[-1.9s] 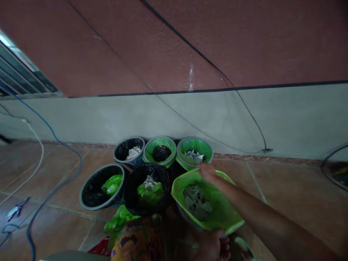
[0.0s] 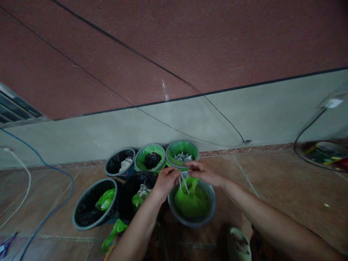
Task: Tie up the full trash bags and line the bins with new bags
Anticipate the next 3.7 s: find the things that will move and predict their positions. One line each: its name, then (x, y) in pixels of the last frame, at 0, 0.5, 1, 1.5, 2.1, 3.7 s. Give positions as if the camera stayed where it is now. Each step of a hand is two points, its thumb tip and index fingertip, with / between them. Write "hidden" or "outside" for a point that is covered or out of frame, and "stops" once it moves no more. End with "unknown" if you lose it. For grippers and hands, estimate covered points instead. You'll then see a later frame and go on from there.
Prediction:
left hand: (181, 172)/(180, 178) (182, 177)/(184, 177) (179, 175)/(183, 181) (180, 177)/(184, 182) (185, 171)/(189, 177) (188, 187)/(194, 183)
right hand: (187, 175)/(183, 168) (181, 170)/(187, 179) (191, 169)/(189, 165) (196, 183)/(203, 189) (191, 182)/(196, 189) (198, 182)/(196, 187)

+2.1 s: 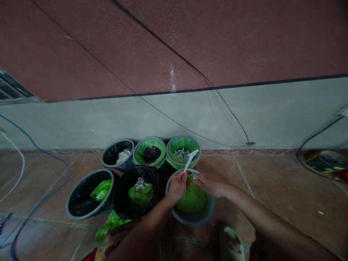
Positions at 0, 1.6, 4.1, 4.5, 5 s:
left hand: (188, 171)/(191, 176) (190, 187)/(196, 184) (189, 182)/(191, 186) (189, 184)/(187, 191) (189, 177)/(189, 181)
right hand: (193, 183)/(198, 190) (200, 182)/(198, 187) (189, 175)/(190, 182) (192, 176)/(195, 181) (192, 180)/(189, 184)

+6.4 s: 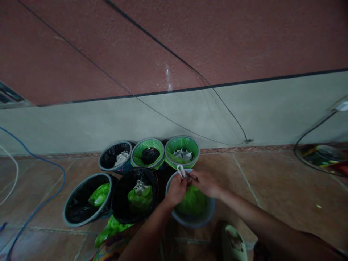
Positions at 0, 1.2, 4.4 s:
filled green trash bag with white drawstring: (192, 201) (193, 203) (213, 156)
left hand: (188, 179)/(190, 176) (187, 184)/(192, 182) (187, 169)/(187, 165)
right hand: (192, 181)/(189, 183) (192, 182)/(190, 187) (210, 148)/(210, 148)

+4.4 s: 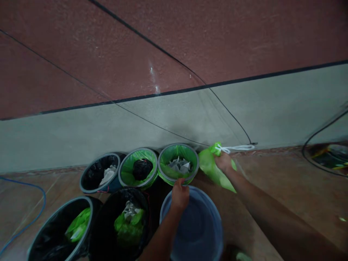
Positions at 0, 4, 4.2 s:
filled green trash bag with white drawstring: (215, 167) (208, 182) (208, 182)
empty green trash bag: hidden (148, 247) outside
left hand: (186, 187)/(185, 180) (126, 242)/(137, 215) (145, 224)/(150, 222)
right hand: (211, 158)/(211, 157) (180, 209)/(187, 196) (227, 196)/(224, 186)

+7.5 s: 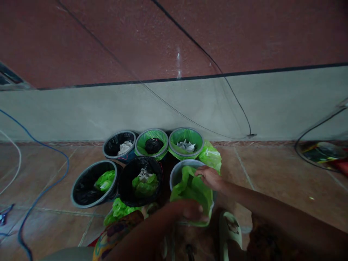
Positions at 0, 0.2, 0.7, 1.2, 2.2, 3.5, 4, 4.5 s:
empty green trash bag: (192, 194) (195, 196) (207, 199) (203, 195) (203, 196) (197, 189) stops
left hand: (205, 217)/(197, 217) (185, 178)/(184, 183) unknown
right hand: (203, 177)/(195, 176) (210, 177)/(200, 174) (222, 173)/(217, 172) unknown

